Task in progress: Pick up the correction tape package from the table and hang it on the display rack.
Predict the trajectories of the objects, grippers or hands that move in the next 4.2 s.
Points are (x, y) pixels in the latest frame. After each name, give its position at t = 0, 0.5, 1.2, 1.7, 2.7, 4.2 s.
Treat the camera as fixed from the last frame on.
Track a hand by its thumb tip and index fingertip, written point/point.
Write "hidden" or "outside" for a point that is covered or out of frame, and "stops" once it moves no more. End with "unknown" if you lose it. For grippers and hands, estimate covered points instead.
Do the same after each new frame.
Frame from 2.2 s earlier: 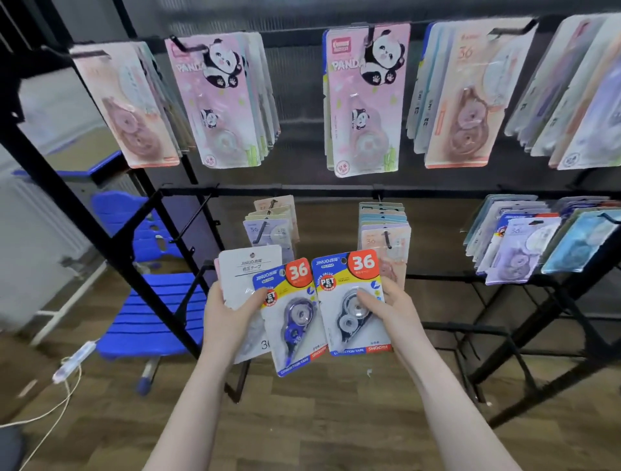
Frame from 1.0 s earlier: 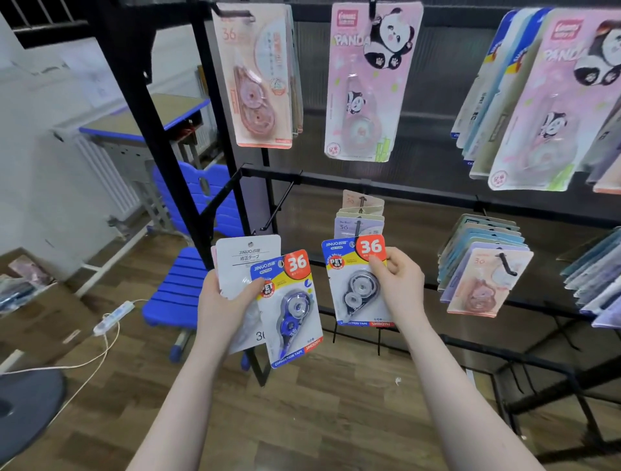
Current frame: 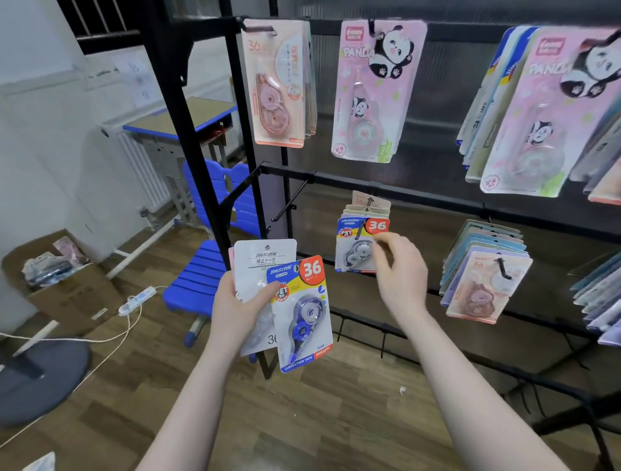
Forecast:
blue correction tape in blue-yellow 36 pack: (302, 314) (234, 325) (222, 239) (261, 217) (232, 173) (232, 173)
white correction tape pack: (261, 289) (200, 294) (133, 248) (154, 230) (189, 225) (212, 213)
pink panda correction tape pack: hidden hidden hidden hidden (214, 235) (210, 260)
left hand: (276, 283)/(257, 272) (242, 286)/(227, 274) (199, 255)/(187, 244) (211, 247)/(195, 237) (239, 252)/(228, 245) (213, 234)/(214, 237)
right hand: (376, 243)/(374, 238) (278, 279)/(282, 274) (278, 218)/(280, 218) (299, 200)/(300, 203) (267, 229)/(267, 227) (286, 219)/(286, 223)

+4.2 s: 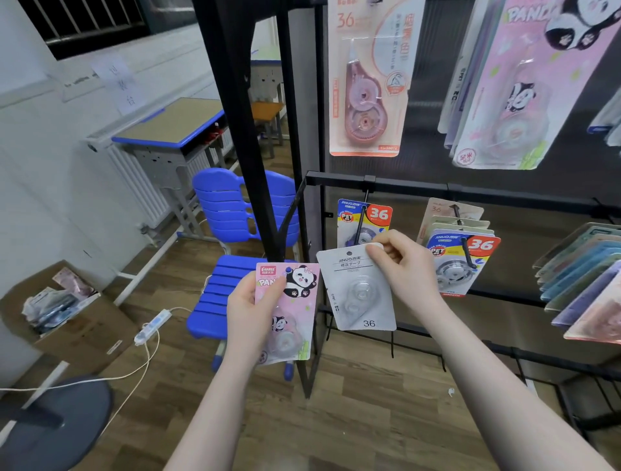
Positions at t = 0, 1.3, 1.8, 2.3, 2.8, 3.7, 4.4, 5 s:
white correction tape pack: (358, 288) (364, 220) (364, 220) (364, 220) hidden hidden hidden hidden
pink panda correction tape pack: (286, 313) (335, 292) (351, 283) (363, 249) (368, 246) hidden hidden hidden
left hand: (281, 277)/(283, 280) (330, 260)/(335, 259) (345, 248)/(350, 246) (351, 222)/(348, 226) (341, 273)/(318, 242) unknown
right hand: (370, 247)/(371, 252) (401, 228)/(399, 217) (430, 289)/(430, 279) (441, 318)/(451, 295) (447, 350)/(465, 318) outside outside outside

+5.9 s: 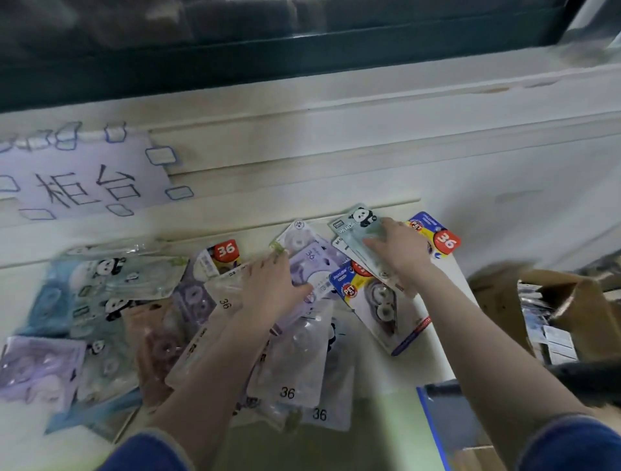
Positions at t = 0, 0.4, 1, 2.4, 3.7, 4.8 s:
teal panda correction tape pack: (371, 243) (383, 249) (406, 259) (380, 441) hidden hidden
lilac 30m correction tape pack with white back: hidden (413, 292) (413, 316) outside hidden hidden
purple 36 correction tape pack: (309, 275) (309, 267) (311, 240) (191, 382) hidden hidden
left hand: (311, 283)/(287, 255) (310, 272)/(282, 255) (319, 229)/(299, 225) (204, 382)/(156, 389) unknown
right hand: (363, 236)/(378, 227) (375, 246)/(392, 217) (395, 251)/(420, 237) (407, 433)/(409, 461) unknown

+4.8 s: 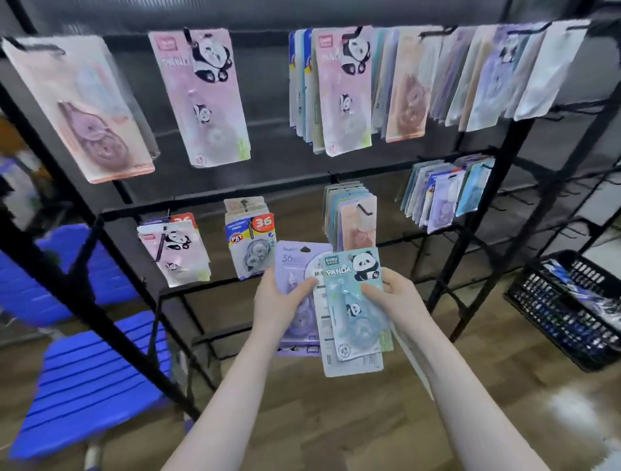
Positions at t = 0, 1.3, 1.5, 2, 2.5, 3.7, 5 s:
teal panda correction tape pack: (355, 302) (375, 241) (369, 241) (375, 244) (365, 231) (351, 235) (351, 235)
lilac 30m correction tape pack with white back: (347, 357) (334, 281) (334, 277) (331, 282) (337, 279) (445, 233) (453, 218)
purple 36 correction tape pack: (299, 291) (300, 267) (300, 263) (296, 270) (300, 266) (432, 237) (431, 219)
purple panda correction tape pack: (299, 349) (314, 310) (314, 305) (309, 312) (312, 309) (462, 284) (454, 258)
left hand: (312, 277)/(299, 274) (307, 257)/(298, 252) (307, 254)/(299, 248) (304, 258)/(293, 252) (309, 254)/(297, 248) (437, 221)/(424, 225) (429, 204)/(423, 205)
right hand: (363, 288)/(358, 279) (381, 218)/(380, 219) (379, 220)/(377, 224) (383, 220)/(386, 226) (372, 204)/(375, 205) (455, 264)/(455, 219) (472, 203)/(465, 205)

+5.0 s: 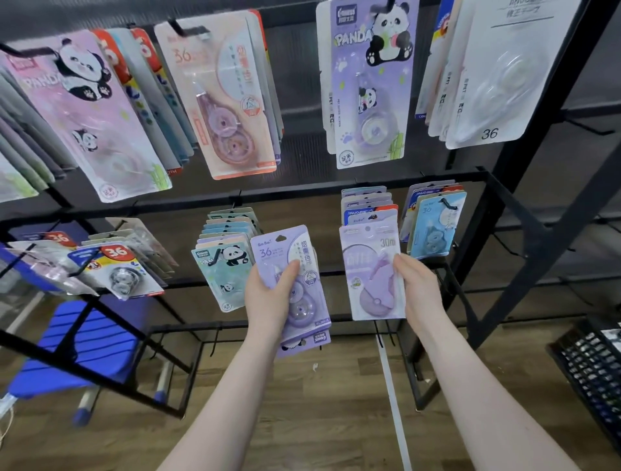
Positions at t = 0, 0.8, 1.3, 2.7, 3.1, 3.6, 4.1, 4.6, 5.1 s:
lilac 30m correction tape pack with white back: (374, 271) (380, 248) (379, 231) stops
purple 36 correction tape pack: (293, 282) (293, 275) (316, 278) (392, 285) (382, 288) (368, 302) (369, 289) (383, 264) (382, 259)
purple panda correction tape pack: (305, 342) (302, 314) (325, 298) (538, 219) (483, 227) (456, 254) (471, 264) (514, 235) (497, 228)
left hand: (296, 260)/(290, 260) (296, 258)/(288, 253) (320, 265)/(313, 258) (393, 253)/(394, 256) (375, 254)/(382, 262) (368, 258)/(367, 266) (382, 255)/(383, 257) (377, 232)/(376, 230) (374, 225)/(377, 227)
right hand: (393, 258)/(383, 258) (402, 230)/(402, 230) (391, 248)/(381, 245) (499, 221)/(499, 216) (469, 233)/(460, 224) (449, 243)/(450, 227) (419, 258)/(422, 257) (481, 230)/(482, 238) (475, 220)/(472, 224)

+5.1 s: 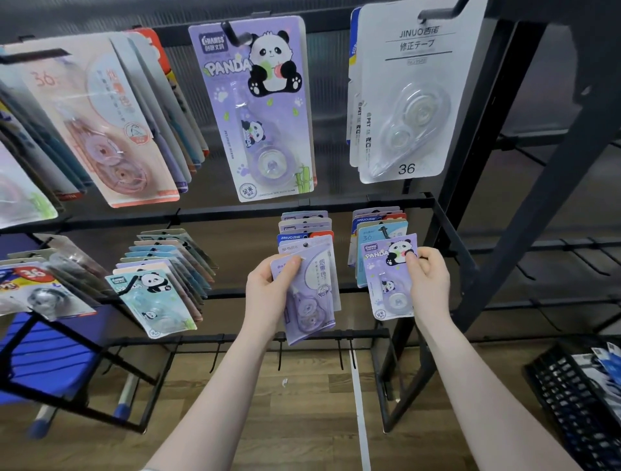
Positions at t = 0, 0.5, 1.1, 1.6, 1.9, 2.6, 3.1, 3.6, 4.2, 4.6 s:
purple 36 correction tape pack: (307, 292) (301, 295) (316, 299) (372, 277) (394, 262) (384, 260) (384, 260) hidden hidden hidden
purple panda correction tape pack: (393, 278) (394, 272) (391, 239) (391, 239) hidden hidden hidden hidden hidden hidden
left hand: (296, 257)/(299, 260) (291, 260)/(294, 261) (308, 264)/(309, 264) (374, 246)/(378, 244) (391, 234)/(395, 232) (376, 251)/(358, 226) (301, 361)/(279, 316) outside unknown
right hand: (412, 252)/(410, 255) (414, 248)/(414, 249) (408, 239)/(414, 230) (431, 315)/(442, 290) (451, 327)/(459, 302) (458, 361)/(481, 332) (378, 372)/(398, 333) outside unknown

